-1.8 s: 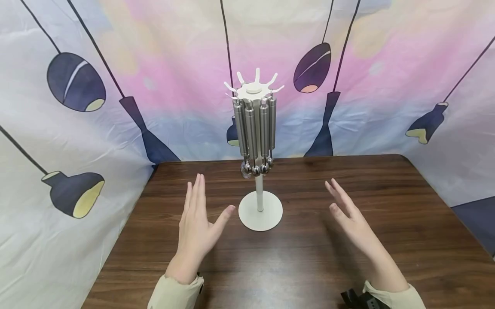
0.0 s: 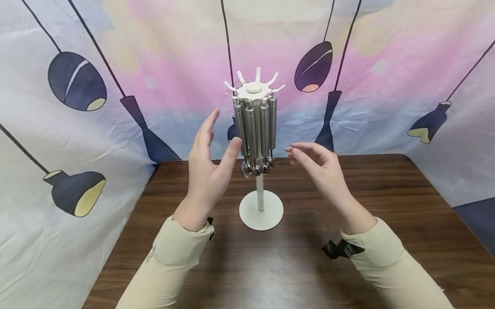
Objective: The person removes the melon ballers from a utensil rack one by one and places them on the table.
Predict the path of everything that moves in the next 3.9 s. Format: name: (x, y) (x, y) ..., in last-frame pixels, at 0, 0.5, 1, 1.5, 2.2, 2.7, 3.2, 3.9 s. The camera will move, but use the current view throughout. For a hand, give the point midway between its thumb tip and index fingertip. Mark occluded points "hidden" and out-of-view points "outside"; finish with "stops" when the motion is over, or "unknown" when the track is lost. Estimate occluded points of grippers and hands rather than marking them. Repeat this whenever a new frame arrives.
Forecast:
steel melon baller with oval scoop: (273, 132) (273, 132) (273, 132) (275, 131) (295, 128) (301, 152) (308, 169) (306, 195)
left hand: (220, 122) (226, 94) (233, 86) (230, 83) (228, 85) (225, 85) stops
right hand: (286, 149) (274, 134) (268, 130) (268, 131) (287, 129) (295, 149) (301, 166) (299, 191)

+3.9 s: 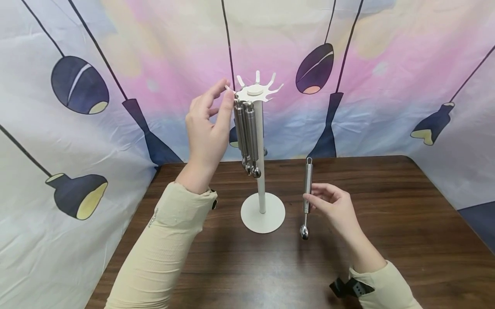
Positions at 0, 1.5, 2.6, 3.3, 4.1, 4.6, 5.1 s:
steel melon baller with oval scoop: (307, 197) (301, 228) (299, 234) stops
right hand: (300, 193) (295, 219) (292, 228) (292, 227) (291, 226) (290, 226) (292, 220)

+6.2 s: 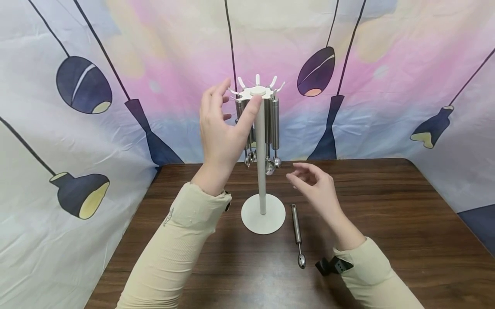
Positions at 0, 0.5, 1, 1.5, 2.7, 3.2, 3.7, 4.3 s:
steel melon baller with medium round scoop: (276, 131) (276, 132) (274, 134) (273, 135) (276, 137) (292, 150) (306, 167) (312, 184)
left hand: (238, 87) (235, 87) (233, 87) (228, 87) (222, 83) (222, 82) stops
right hand: (284, 170) (275, 153) (265, 142) (264, 143) (268, 144) (284, 156) (299, 172) (305, 187)

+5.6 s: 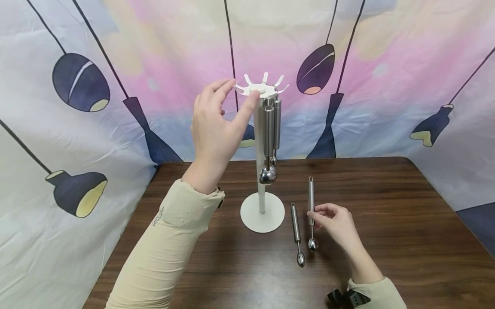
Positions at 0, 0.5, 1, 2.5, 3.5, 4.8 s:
steel melon baller with medium round scoop: (312, 214) (308, 223) (308, 230) stops
right hand: (306, 213) (303, 221) (302, 230) (303, 199) (269, 164) (253, 154)

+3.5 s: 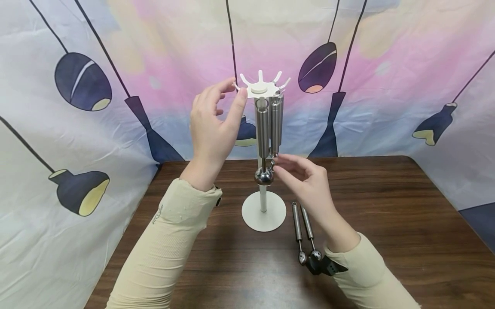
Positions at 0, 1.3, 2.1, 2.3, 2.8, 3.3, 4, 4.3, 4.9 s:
large steel melon baller: (263, 141) (261, 144) (283, 143) (290, 148) (303, 159) (313, 169) (323, 188) (326, 195) (329, 210)
steel melon baller with small scoop: (275, 135) (275, 135) (271, 135) (270, 136) (267, 136) (268, 136) (267, 135) (262, 135) (262, 135)
right hand: (270, 163) (254, 154) (273, 155) (281, 158) (294, 168) (305, 175) (317, 190) (320, 195) (323, 207)

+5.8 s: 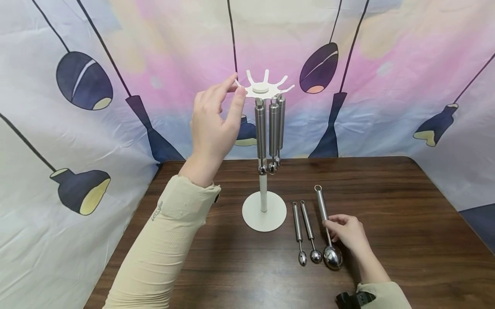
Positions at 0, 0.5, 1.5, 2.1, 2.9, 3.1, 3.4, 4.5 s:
right hand: (320, 222) (317, 228) (319, 230) (313, 202) (286, 181) (277, 173) (268, 165) (251, 153)

